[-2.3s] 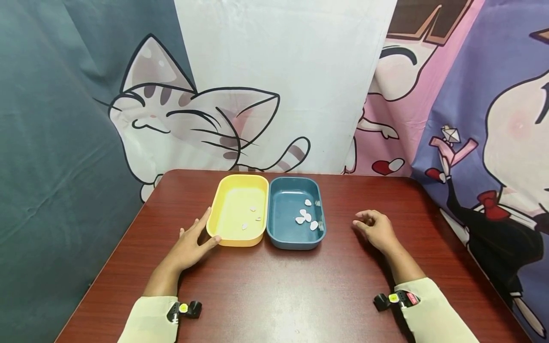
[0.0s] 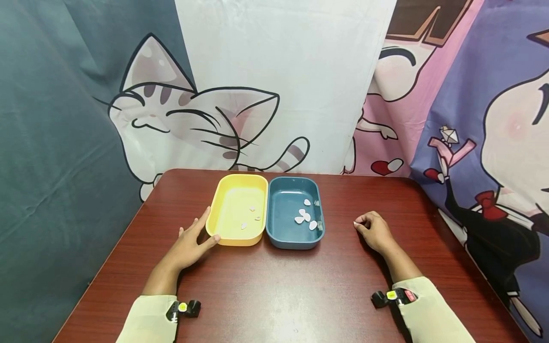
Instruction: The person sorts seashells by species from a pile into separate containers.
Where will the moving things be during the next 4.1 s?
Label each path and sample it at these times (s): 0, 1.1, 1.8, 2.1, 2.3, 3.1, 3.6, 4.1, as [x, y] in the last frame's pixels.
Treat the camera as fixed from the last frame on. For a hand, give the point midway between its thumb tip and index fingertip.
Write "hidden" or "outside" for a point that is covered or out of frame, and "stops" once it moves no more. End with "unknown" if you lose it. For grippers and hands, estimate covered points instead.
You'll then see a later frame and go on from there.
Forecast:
small white seashell: [355, 224] [356, 229] [358, 229] [357, 229] [357, 228] [347, 214] [330, 200] [297, 196]
right hand: [356, 226] [359, 224] [357, 231] [357, 231] [356, 231] [345, 214] [328, 201] [297, 199]

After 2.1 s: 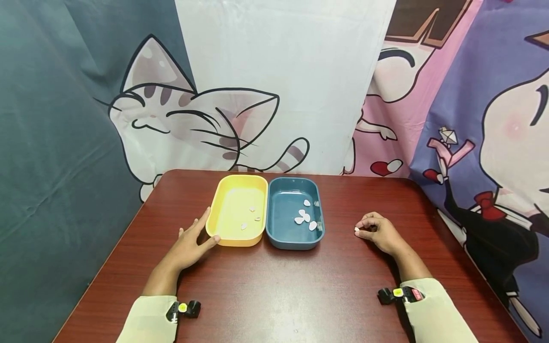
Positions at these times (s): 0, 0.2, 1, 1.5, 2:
small white seashell: [357, 230] [357, 229] [347, 214] [329, 201] [297, 196]
right hand: [356, 232] [356, 231] [345, 214] [328, 201] [296, 200]

